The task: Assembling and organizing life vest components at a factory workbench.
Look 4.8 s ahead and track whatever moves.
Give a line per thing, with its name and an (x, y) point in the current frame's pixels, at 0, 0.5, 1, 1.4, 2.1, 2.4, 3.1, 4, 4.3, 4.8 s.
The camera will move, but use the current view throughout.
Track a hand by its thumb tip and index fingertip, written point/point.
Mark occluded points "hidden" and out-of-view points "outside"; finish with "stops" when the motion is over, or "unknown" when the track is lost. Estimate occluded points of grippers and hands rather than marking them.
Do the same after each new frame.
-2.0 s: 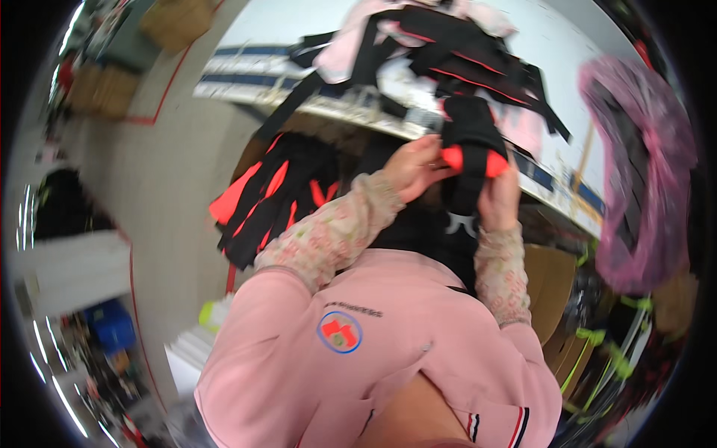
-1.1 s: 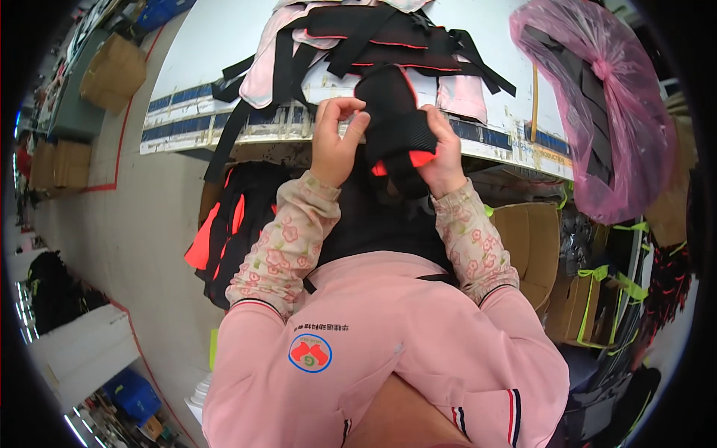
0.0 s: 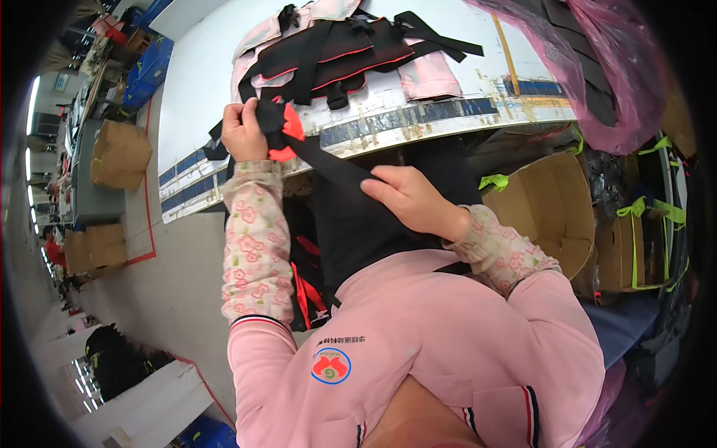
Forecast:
black and neon-red padded strap: (280, 127) (209, 247) (267, 268) (272, 271) hidden hidden hidden hidden hidden hidden
black and neon-red padded strap: (319, 47) (319, 47) (319, 47) (302, 48) (445, 64) (392, 113) (379, 127) (385, 126) (403, 131) (380, 156)
left hand: (251, 99)/(250, 112) (161, 234)/(164, 245) (299, 306)/(274, 296) (278, 298)/(268, 291) (318, 108)/(300, 86) (282, 82)/(274, 74) (382, 195)/(385, 153) (383, 169)/(386, 148) (373, 163)/(370, 148) (344, 159)/(377, 158)
right hand: (366, 184)/(376, 197) (336, 240)/(351, 230) (301, 155)/(293, 142) (327, 64)/(303, 55) unknown

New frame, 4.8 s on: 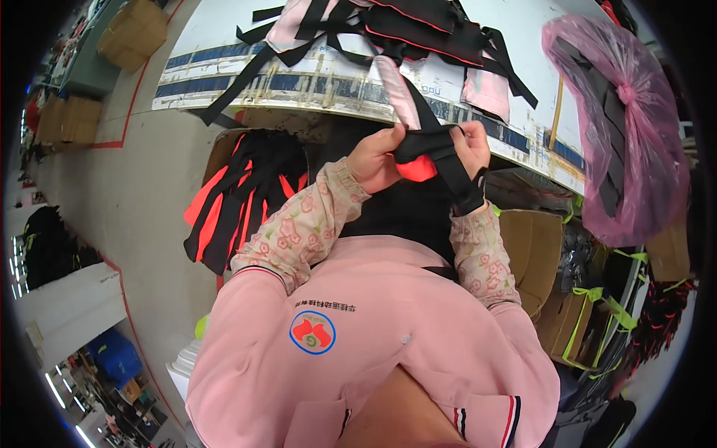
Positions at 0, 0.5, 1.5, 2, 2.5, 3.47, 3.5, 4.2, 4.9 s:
black and neon-red padded strap: (419, 137) (434, 106) (404, 123) (405, 98) (375, 84) (197, 218) (201, 221) (224, 199) (224, 199)
black and neon-red padded strap: (412, 11) (412, 11) (412, 11) (412, 11) (412, 11) (412, 11) (412, 11) (412, 11) (366, 51)
left hand: (394, 121)/(424, 136) (385, 109)/(405, 113) (353, 92)/(364, 107) (410, 135)/(397, 125) (379, 83)/(366, 86) (159, 220)/(160, 232) (169, 233)/(169, 244) (283, 246)/(277, 219) (341, 111)/(335, 85)
right hand: (450, 126)/(456, 128) (482, 102)/(465, 105) (448, 105)/(435, 111) (429, 91)/(424, 106) (382, 126)/(373, 123) (300, 147)/(297, 132) (291, 132)/(286, 111) (387, 53)/(387, 39) (379, 98)/(387, 90)

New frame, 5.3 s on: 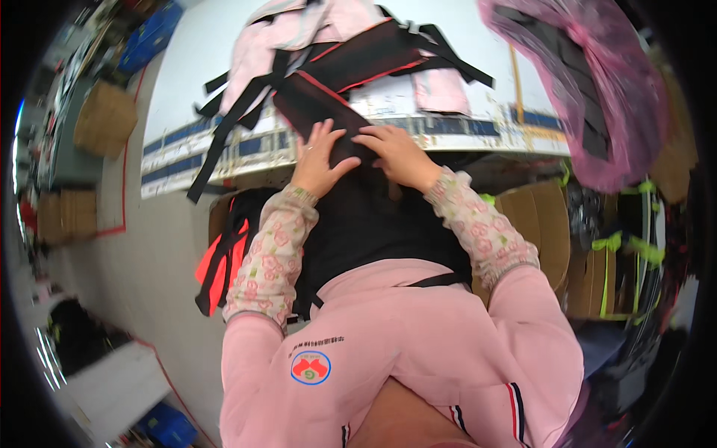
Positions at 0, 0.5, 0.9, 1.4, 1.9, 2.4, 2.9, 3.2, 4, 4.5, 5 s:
black and neon-red padded strap: (323, 116) (314, 123) (315, 122) (314, 122) (302, 119) (318, 121) (298, 141) (307, 130) (309, 130) (319, 126) (325, 136)
left hand: (354, 162)/(342, 133) (322, 165)/(324, 155) (342, 173)/(328, 155) (347, 176)/(329, 153) (319, 158)/(314, 150) (296, 161)/(300, 146) (298, 162)/(322, 146) (272, 141)/(295, 127) (248, 141)/(267, 144) (302, 143)/(295, 142) (310, 146)/(315, 156)
right hand: (379, 165)/(358, 138) (353, 158)/(348, 147) (356, 160)/(350, 149) (359, 158)/(355, 146) (337, 152)/(341, 139) (331, 144)/(331, 145) (345, 118)/(342, 124) (333, 115)/(317, 126) (350, 118)/(345, 117) (326, 170)/(346, 132) (322, 180)/(335, 139)

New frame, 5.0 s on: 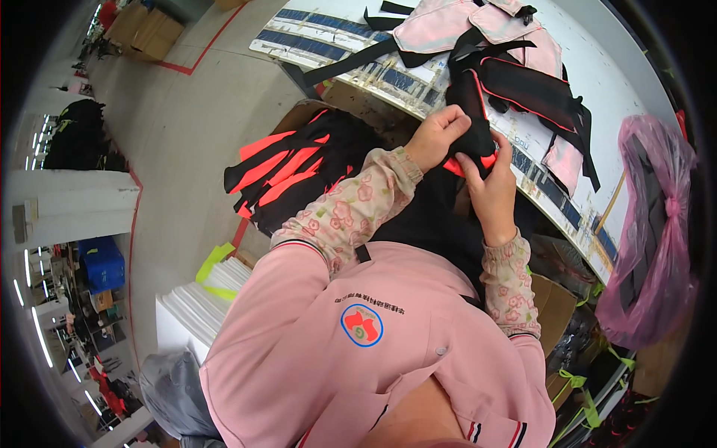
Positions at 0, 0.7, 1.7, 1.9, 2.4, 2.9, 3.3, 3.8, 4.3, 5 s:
black and neon-red padded strap: (470, 123) (297, 121) (297, 160) (297, 160) hidden hidden hidden hidden hidden hidden
black and neon-red padded strap: (527, 93) (527, 93) (525, 88) (523, 88) (474, 107) (472, 114) (474, 109) (468, 112) (493, 109) (489, 120)
left hand: (471, 121)/(466, 133) (265, 70)/(263, 79) (299, 220)/(285, 187) (284, 204)/(277, 187) (475, 131)/(470, 98) (470, 169)/(478, 134) (459, 147)/(465, 145) (453, 139)/(458, 125) (456, 108)/(478, 118) (461, 96)/(483, 106)
right hand: (463, 155)/(492, 134) (393, 226)/(408, 238) (519, 107)/(521, 84) (549, 117)/(550, 101) (476, 158)/(480, 145) (499, 173)/(500, 159) (498, 165)/(495, 147) (490, 137)/(488, 134) (505, 143)/(503, 148) (529, 129)/(516, 120)

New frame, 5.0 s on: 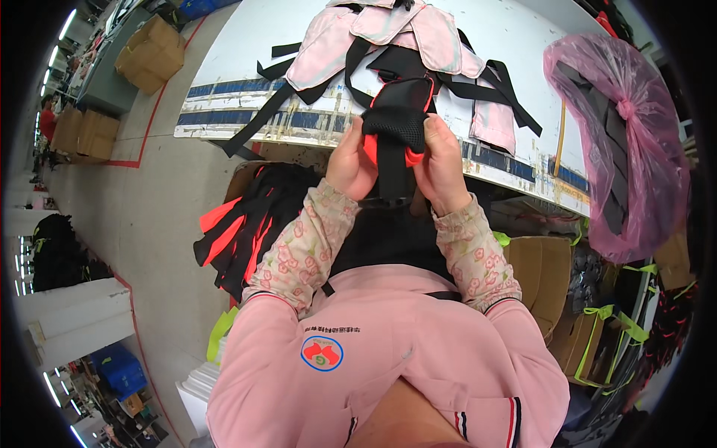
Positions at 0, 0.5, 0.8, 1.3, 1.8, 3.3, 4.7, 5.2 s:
black and neon-red padded strap: (397, 123) (383, 139) (371, 130) (383, 140) (400, 135) (346, 155) (244, 246) (249, 220)
left hand: (355, 117)/(381, 115) (331, 139)/(359, 138) (319, 117)/(349, 111) (329, 133)/(357, 128) (353, 126)/(373, 115) (364, 159)/(356, 161) (221, 281)/(213, 282) (211, 238)/(202, 235)
right hand: (429, 117)/(413, 115) (437, 128)/(422, 128) (422, 130)/(403, 130) (438, 125)/(419, 129) (431, 130)/(414, 124) (362, 179)/(371, 191) (331, 162)/(331, 144) (485, 136)/(484, 117)

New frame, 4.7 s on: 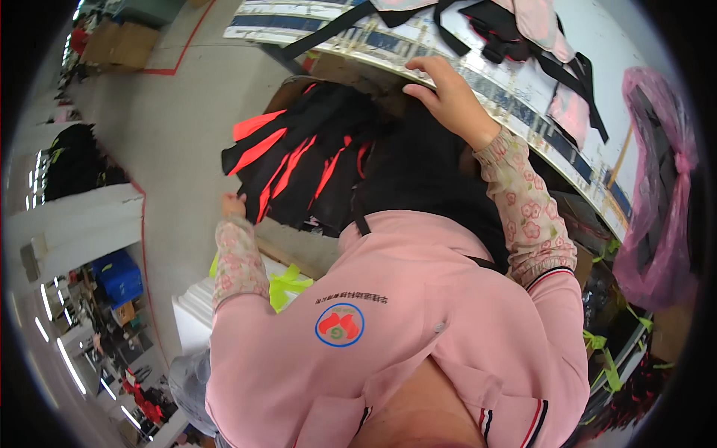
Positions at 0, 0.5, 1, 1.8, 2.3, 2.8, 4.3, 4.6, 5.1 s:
black and neon-red padded strap: (274, 162) (288, 135) hidden hidden hidden hidden hidden hidden hidden
black and neon-red padded strap with pink backing: (569, 112) (570, 105) (633, 107) (487, 82) (479, 81) (476, 69) (505, 80) (506, 84) (496, 92)
left hand: (242, 195)/(233, 195) (243, 147)/(233, 143) (448, 98)/(451, 91) (474, 149)/(488, 120) (469, 145)/(473, 120) (467, 126)/(472, 109) (454, 67)/(480, 74) (447, 86)/(471, 90) (459, 100)/(469, 99)
right hand: (410, 87)/(414, 69) (557, 120)/(561, 102) (646, 158)/(645, 148) (495, 136)/(500, 130) (472, 146)/(482, 131) (485, 122)/(493, 116) (544, 90)/(523, 81) (538, 100)/(525, 97) (530, 105)/(521, 101)

